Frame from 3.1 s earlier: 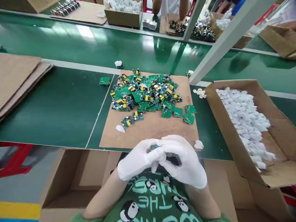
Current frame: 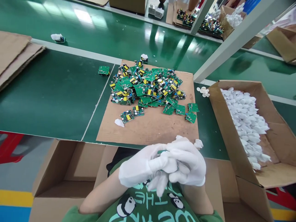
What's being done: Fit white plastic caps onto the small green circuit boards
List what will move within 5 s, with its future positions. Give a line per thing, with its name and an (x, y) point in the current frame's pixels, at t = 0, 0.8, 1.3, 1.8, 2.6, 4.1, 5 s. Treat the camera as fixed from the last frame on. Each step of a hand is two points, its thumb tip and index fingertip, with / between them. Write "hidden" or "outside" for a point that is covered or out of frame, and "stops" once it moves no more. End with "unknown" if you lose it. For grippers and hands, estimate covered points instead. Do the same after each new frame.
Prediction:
green circuit board with white cap: (166, 159) (160, 153) (171, 96) (188, 55) hidden hidden hidden
small green circuit board: (138, 111) (138, 111) (138, 111) (138, 111) (153, 128) (166, 144) (194, 152)
white plastic cap: (179, 138) (179, 138) (179, 138) (179, 138) (183, 139) (174, 138) (203, 153)
left hand: (172, 155)/(180, 170) (173, 156)/(174, 165) (146, 122)/(164, 125) (139, 116)/(135, 103) (158, 133)/(148, 126) (160, 132)/(156, 160) (193, 153)/(179, 139)

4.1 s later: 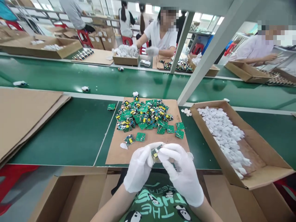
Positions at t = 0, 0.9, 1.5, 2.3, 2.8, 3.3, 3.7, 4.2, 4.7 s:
small green circuit board: (156, 154) (171, 162) (169, 165) (154, 167) (158, 175) (153, 178) (150, 174) (153, 170) (150, 160)
white plastic cap: (161, 150) (180, 166) (165, 166) (159, 166) (160, 177) (156, 176) (154, 174) (148, 170) (147, 158)
left hand: (152, 147)/(151, 167) (161, 150)/(158, 147) (163, 149)/(162, 156) (171, 175)/(183, 169) (174, 164)/(172, 171) (173, 159)/(173, 183) (174, 181)/(174, 188) (169, 149)/(167, 175) (174, 166)/(176, 177)
right hand: (163, 159)/(161, 151) (166, 160)/(173, 154) (162, 173)/(160, 151) (163, 171)/(164, 161) (171, 185)/(167, 170) (170, 172)/(168, 168) (171, 176)/(165, 162) (160, 172)/(165, 152) (164, 171)/(164, 150)

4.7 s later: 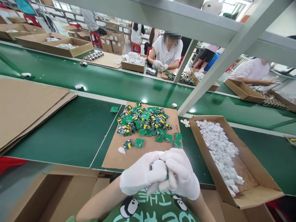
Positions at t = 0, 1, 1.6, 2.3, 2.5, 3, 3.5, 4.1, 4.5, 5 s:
small green circuit board: (160, 170) (150, 101) (161, 101) stops
white plastic cap: (159, 168) (150, 99) (162, 99) stops
small green circuit board: (139, 143) (139, 143) (144, 143) (162, 148) (163, 151) (160, 153) (162, 161) (166, 167) (158, 167) (165, 171)
white plastic cap: hidden (185, 168) (188, 165) (178, 149) (176, 151) (169, 153) (166, 161) (162, 165) (161, 169) (162, 171)
left hand: (172, 176)/(172, 187) (133, 137)/(134, 129) (140, 143)/(144, 138) (156, 146)/(160, 138) (157, 145)/(163, 143) (159, 143)/(164, 143) (163, 148)/(168, 154) (167, 164)/(170, 161) (167, 176)/(168, 172) (166, 164)/(170, 170)
right hand: (162, 180)/(164, 160) (152, 105)/(153, 103) (185, 167)/(185, 158) (173, 156)/(174, 149) (171, 154)/(170, 151) (166, 156)/(166, 143) (164, 168)/(163, 160) (164, 182)/(165, 164) (157, 176)/(156, 163) (163, 184)/(159, 167)

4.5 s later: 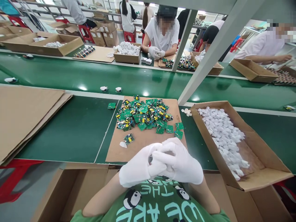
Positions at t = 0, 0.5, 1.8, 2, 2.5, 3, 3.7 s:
small green circuit board: (155, 160) (160, 164) (153, 164) (151, 162) (152, 160) (160, 161) (156, 160)
left hand: (166, 168)/(167, 164) (162, 157)/(168, 162) (168, 178)/(168, 173) (162, 170)/(160, 166) (164, 172)/(162, 165) (163, 152)/(165, 162) (164, 170)/(169, 168)
right hand: (156, 169)/(153, 156) (160, 177)/(156, 161) (159, 169)/(157, 162) (161, 168)/(155, 157) (160, 168)/(154, 158) (160, 168)/(162, 149) (159, 169)/(156, 152)

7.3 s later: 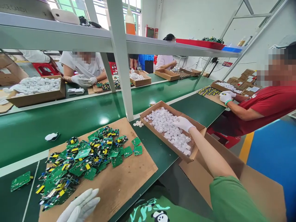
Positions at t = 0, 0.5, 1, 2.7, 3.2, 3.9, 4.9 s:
white plastic cap: outside outside outside outside (90, 205) (124, 176) (123, 178)
white plastic cap: (175, 123) (183, 121) (137, 161) (142, 162) stops
right hand: (173, 121)/(174, 119) (182, 119)/(181, 118) (137, 165)/(138, 157) (141, 167)/(140, 159) (164, 146)/(162, 138) (179, 136)/(185, 141) (180, 139)/(182, 136)

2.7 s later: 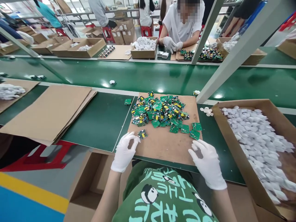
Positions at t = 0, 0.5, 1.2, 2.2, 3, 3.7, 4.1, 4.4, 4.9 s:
white plastic cap: (135, 138) (154, 141) (181, 144) (178, 145) (180, 145) (181, 144) (180, 144) (178, 146) (178, 148)
white plastic cap: hidden hidden hidden (272, 169) (229, 155) (190, 142) (191, 143) (192, 145) (196, 148)
right hand: (192, 149)/(194, 142) (241, 157)/(245, 148) (268, 164)/(277, 178) (271, 170)/(276, 169) unknown

